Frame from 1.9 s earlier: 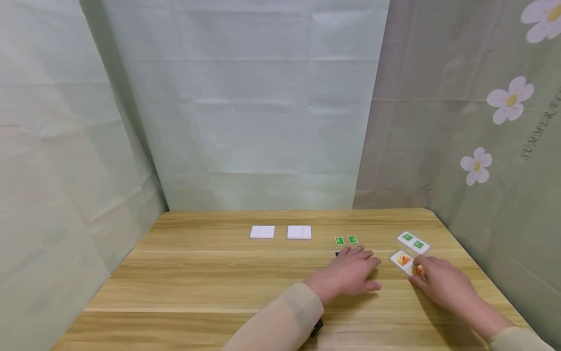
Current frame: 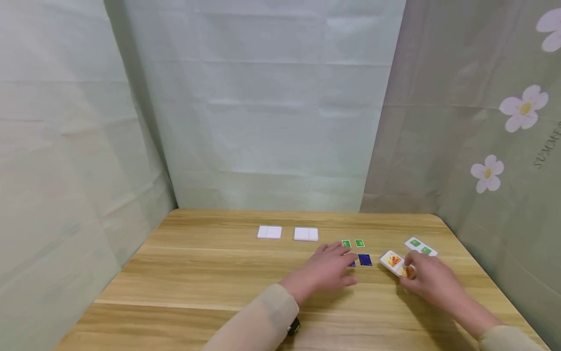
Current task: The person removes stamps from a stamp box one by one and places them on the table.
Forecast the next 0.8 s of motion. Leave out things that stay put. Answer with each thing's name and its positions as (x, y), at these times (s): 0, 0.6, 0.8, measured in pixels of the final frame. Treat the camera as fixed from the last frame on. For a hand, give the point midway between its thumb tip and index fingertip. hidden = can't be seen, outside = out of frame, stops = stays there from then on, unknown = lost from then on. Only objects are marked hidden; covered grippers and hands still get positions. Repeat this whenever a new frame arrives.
white stamp box base: (398, 266) (360, 262) hidden
clear plastic lid: (398, 264) (360, 260) hidden
yellow and red stamp: (408, 271) (369, 267) hidden
yellow and red stamp: (394, 260) (355, 257) hidden
left hand: (349, 270) (323, 264) unknown
right hand: (394, 274) (357, 272) unknown

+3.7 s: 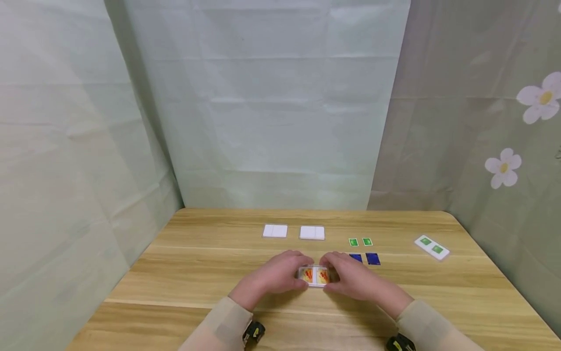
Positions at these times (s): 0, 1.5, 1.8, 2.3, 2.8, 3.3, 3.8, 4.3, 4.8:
clear plastic lid: (313, 275) (287, 255) (285, 252) stops
left hand: (301, 276) (275, 255) (274, 252) (273, 253) (272, 255) (277, 253) (290, 259) (296, 270) (294, 276)

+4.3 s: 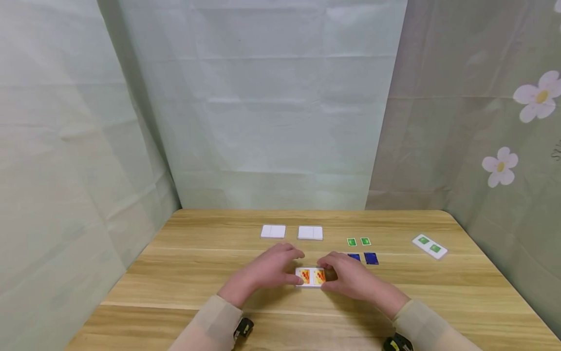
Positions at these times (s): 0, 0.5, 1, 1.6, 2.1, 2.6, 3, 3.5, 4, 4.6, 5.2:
yellow and red stamp: (320, 277) (319, 277) (320, 277) (320, 276) (319, 276) (320, 275) (319, 273) (320, 272) (322, 269) (343, 262) (371, 256)
right hand: (311, 279) (311, 279) (310, 279) (308, 276) (308, 275) (309, 276) (309, 275) (310, 272) (314, 266) (337, 259) (363, 252)

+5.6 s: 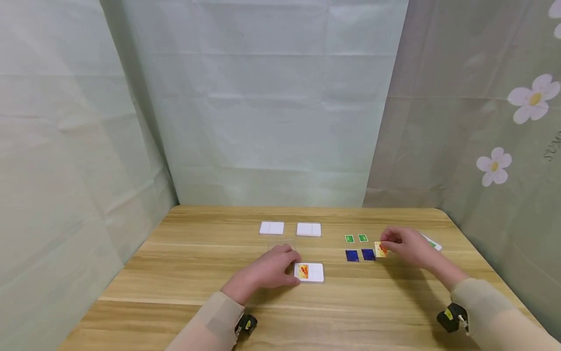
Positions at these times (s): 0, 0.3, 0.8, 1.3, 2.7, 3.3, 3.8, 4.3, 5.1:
right hand: (373, 245) (376, 246) (378, 248) (380, 250) (378, 249) (354, 244) (327, 250) (308, 259) (295, 267)

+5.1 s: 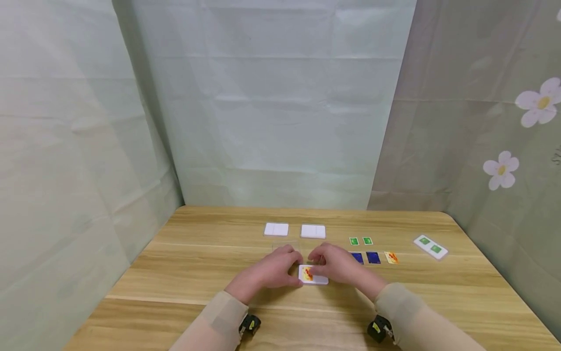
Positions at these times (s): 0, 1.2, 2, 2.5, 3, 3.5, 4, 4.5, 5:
yellow and red stamp: (309, 274) (309, 272) (310, 271) (314, 266) (334, 260) (361, 255) (385, 250) (400, 250) (411, 254)
right hand: (299, 268) (301, 271) (303, 268) (308, 263) (325, 257) (350, 251) (374, 247) (390, 245) (400, 247)

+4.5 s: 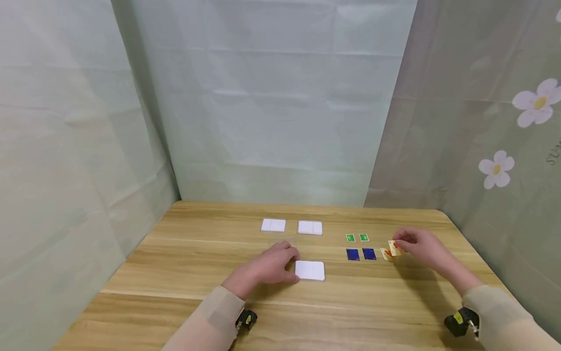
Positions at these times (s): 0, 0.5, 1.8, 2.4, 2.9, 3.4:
yellow and red stamp: (395, 248) (406, 252) (408, 252) (407, 252) (406, 252) hidden
right hand: (386, 243) (396, 245) stops

